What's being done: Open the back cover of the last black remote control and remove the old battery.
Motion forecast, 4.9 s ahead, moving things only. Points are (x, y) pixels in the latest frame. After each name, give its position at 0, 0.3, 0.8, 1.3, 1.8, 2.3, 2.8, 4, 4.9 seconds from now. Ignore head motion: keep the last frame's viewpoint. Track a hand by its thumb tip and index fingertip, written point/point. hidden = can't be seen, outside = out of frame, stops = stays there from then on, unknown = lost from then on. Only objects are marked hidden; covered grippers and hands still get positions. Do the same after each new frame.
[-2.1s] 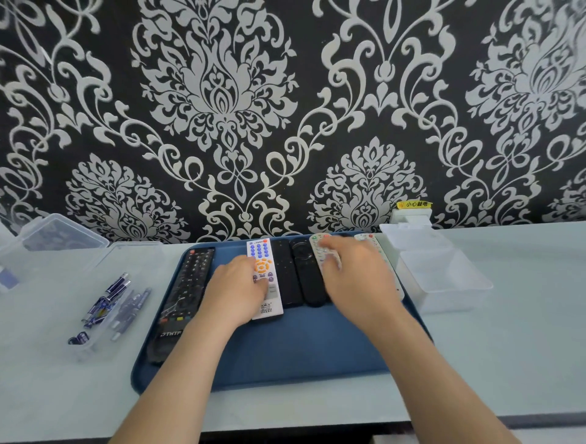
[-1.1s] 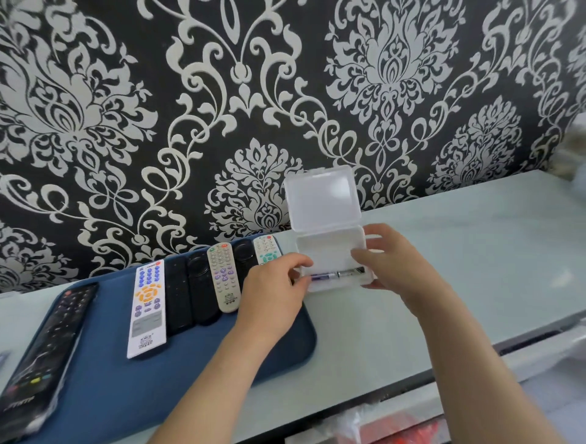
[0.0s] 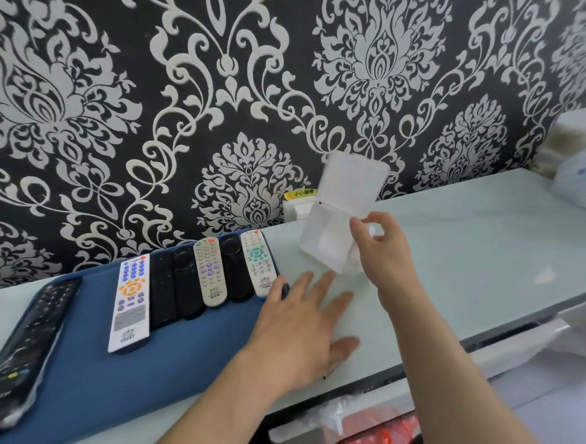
black remote in plastic wrap: (32, 348) (32, 348) (32, 348) (32, 348) (32, 348) (32, 348) (46, 343) (214, 275) (175, 279)
frosted white hinged box: (335, 224) (337, 241) (333, 244) (351, 240) stops
black battery cover: hidden hidden hidden hidden hidden hidden hidden (159, 313) (105, 324)
blue battery: hidden hidden hidden hidden hidden (149, 271) (106, 325) (168, 379) (168, 379)
blue and silver battery: hidden hidden hidden hidden (292, 279) hidden hidden (160, 329) (152, 361)
left hand: (351, 322)/(345, 285) (344, 333)/(330, 334) (296, 257)/(301, 260) (305, 289)/(289, 286) (300, 267)/(296, 272) (140, 259)/(167, 255) (54, 356)/(13, 353) (161, 327)/(185, 280) (165, 288)/(149, 277)
right hand: (355, 218)/(358, 221) (361, 238)/(364, 247) (354, 231)/(357, 205) (328, 239)/(319, 224) (301, 239)/(286, 238) (163, 269)/(147, 276) (97, 308)/(84, 315) (211, 243)/(197, 252) (174, 250)/(162, 244)

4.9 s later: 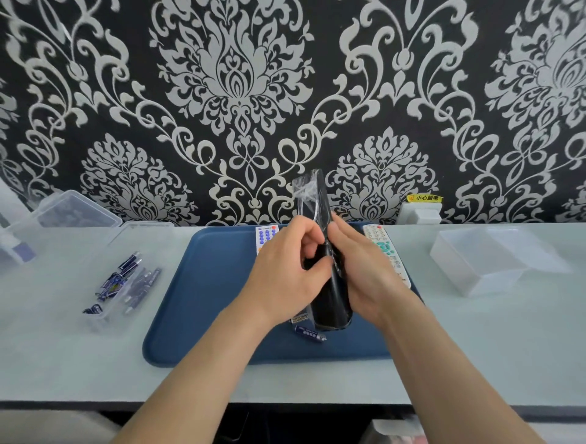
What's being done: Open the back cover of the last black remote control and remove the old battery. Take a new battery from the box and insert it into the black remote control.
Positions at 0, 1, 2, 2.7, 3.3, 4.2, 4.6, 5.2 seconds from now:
black remote in plastic wrap: (323, 252) (296, 249) (303, 251) (322, 249) (308, 252) (331, 237) (343, 242) (353, 248)
black battery cover: (326, 275) hidden (216, 290) stops
blue battery: (309, 334) (309, 334) (309, 334) (309, 334) (309, 334) (309, 334) (309, 337) (320, 257)
blue battery: hidden (298, 271) (304, 277) (310, 265) (303, 272) (283, 290) hidden hidden
left hand: (329, 258)/(323, 244) (291, 283)/(283, 265) (296, 290)/(300, 267) (290, 261)/(307, 257) (307, 287)/(314, 255) (278, 289)/(300, 281) (314, 336)/(307, 316) (321, 263)/(333, 244)
right hand: (327, 225)/(311, 218) (297, 224)/(281, 221) (304, 225)/(287, 221) (321, 229)/(311, 219) (310, 229)/(299, 232) (338, 215)/(322, 212) (350, 218)/(333, 219) (361, 221)/(345, 226)

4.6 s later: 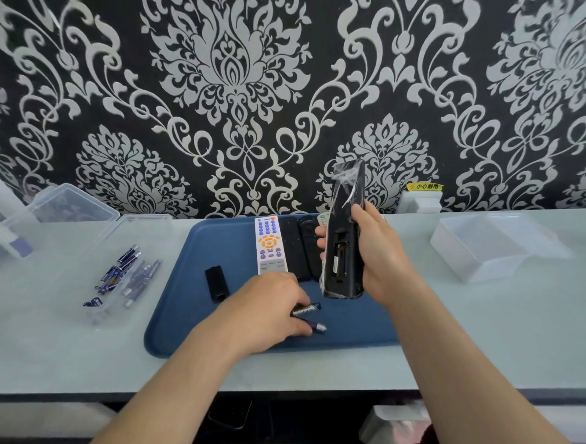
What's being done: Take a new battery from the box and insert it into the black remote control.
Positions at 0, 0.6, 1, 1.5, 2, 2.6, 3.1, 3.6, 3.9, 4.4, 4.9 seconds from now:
black remote in plastic wrap: (344, 231) (354, 237) (348, 236) (356, 230) (359, 227) (369, 222) (361, 225) (360, 225) (349, 230) (297, 233) (283, 235)
blue battery: (311, 325) (322, 244) (349, 244) (357, 253) (359, 251) (368, 246) (358, 252) (356, 253) (349, 255) (294, 262) (278, 263)
blue and silver battery: (307, 309) (307, 309) (307, 309) (307, 309) (307, 309) (315, 303) (331, 248) (344, 253) (337, 255) (289, 261) (278, 264)
left hand: (316, 324)/(309, 305) (322, 251)/(334, 232) (352, 235)/(350, 225) (368, 250)/(363, 231) (357, 259)/(366, 238) (322, 293)/(324, 284) (344, 250)/(355, 239) (355, 260)/(363, 237) (345, 262)/(350, 244) (268, 248)/(274, 244) (228, 291)/(241, 279)
right hand: (351, 206)/(333, 208) (362, 209)/(346, 214) (356, 205)/(334, 208) (364, 206)/(345, 202) (369, 200)/(347, 201) (362, 222)/(358, 200) (360, 207)/(355, 203) (363, 204)/(349, 200) (355, 207)/(339, 201) (283, 242)/(279, 214) (267, 254)/(269, 218)

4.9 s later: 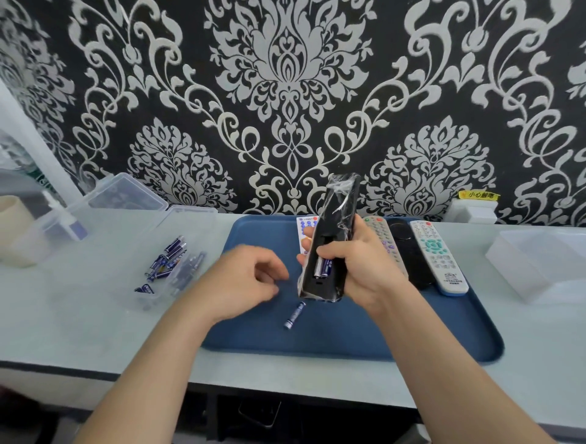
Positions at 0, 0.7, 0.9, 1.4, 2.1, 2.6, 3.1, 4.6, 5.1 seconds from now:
black remote in plastic wrap: (331, 238) (329, 242) (332, 241) (327, 242) (330, 248) (342, 242) (271, 254) (281, 266) (281, 266)
black battery cover: hidden (315, 250) (283, 242) (315, 252) (330, 272) (334, 257) hidden hidden hidden
blue and silver battery: (319, 266) (323, 264) (325, 264) (321, 278) hidden hidden hidden hidden hidden
blue battery: (295, 315) (295, 315) (295, 315) (295, 315) (295, 315) (295, 315) (295, 315) (253, 229) hidden
left hand: (273, 291)/(287, 279) (335, 267)/(329, 230) (311, 225)/(323, 223) (293, 220)/(315, 229) (332, 257)/(345, 233) (353, 261)/(345, 230) (262, 239)/(277, 239) (248, 223)/(259, 221) (108, 228)/(105, 199)
right hand: (314, 257)/(317, 219) (332, 213)/(309, 226) (334, 210)/(315, 224) (330, 210)/(305, 229) (336, 220)/(321, 218) (346, 222)/(328, 212) (300, 243)/(286, 237) (276, 244)/(266, 237) (181, 263)/(173, 250)

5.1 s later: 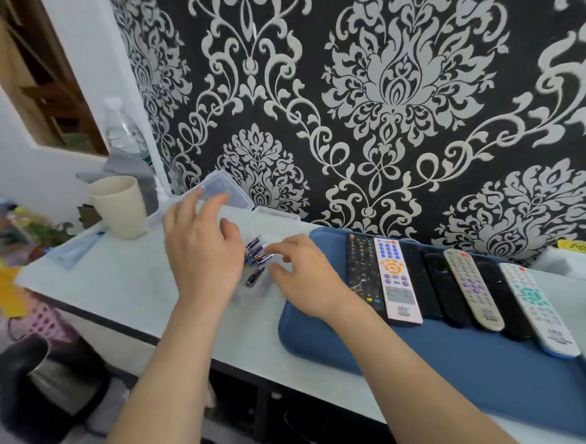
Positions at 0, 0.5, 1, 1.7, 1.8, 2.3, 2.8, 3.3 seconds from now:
clear hinged battery storage box: (252, 265) (249, 267) (267, 259) (227, 258) stops
left hand: (220, 220)/(220, 194) (235, 204)/(240, 201) (272, 255)/(267, 238) (473, 295)/(474, 280) (533, 318)/(537, 287) outside outside outside
right hand: (272, 263)/(263, 250) (283, 257)/(292, 214) (280, 267)/(279, 238) (489, 280)/(469, 254) (557, 298)/(534, 273) outside outside outside

